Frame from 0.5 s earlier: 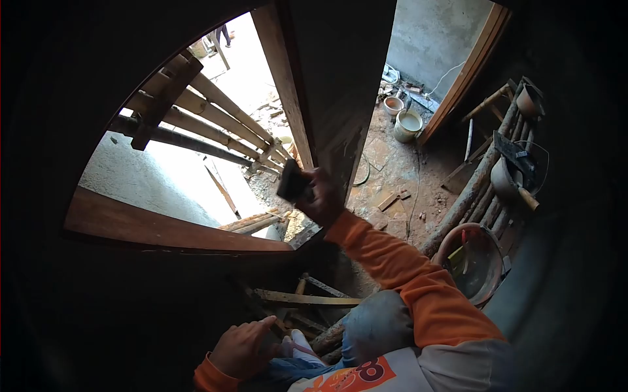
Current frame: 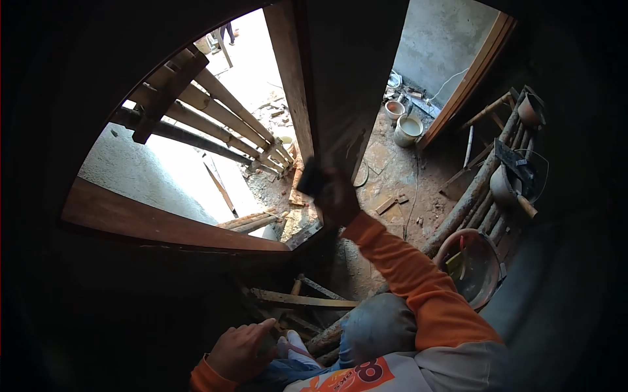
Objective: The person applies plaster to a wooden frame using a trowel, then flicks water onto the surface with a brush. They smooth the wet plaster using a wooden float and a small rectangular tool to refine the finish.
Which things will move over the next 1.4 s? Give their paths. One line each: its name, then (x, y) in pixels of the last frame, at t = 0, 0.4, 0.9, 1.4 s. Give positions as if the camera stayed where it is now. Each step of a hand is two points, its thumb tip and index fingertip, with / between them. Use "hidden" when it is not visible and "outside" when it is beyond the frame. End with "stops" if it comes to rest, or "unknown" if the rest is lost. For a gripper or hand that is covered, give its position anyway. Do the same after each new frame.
small dark rectangular smoothing tool: (311, 178) (307, 171) (317, 189) (369, 152)
left hand: (277, 351)/(271, 320) (277, 350)/(272, 319) (265, 349)/(258, 320) (259, 354)/(251, 324)
right hand: (319, 175)/(330, 153) (324, 167)/(331, 147) (334, 180)/(337, 168) (355, 159)/(361, 152)

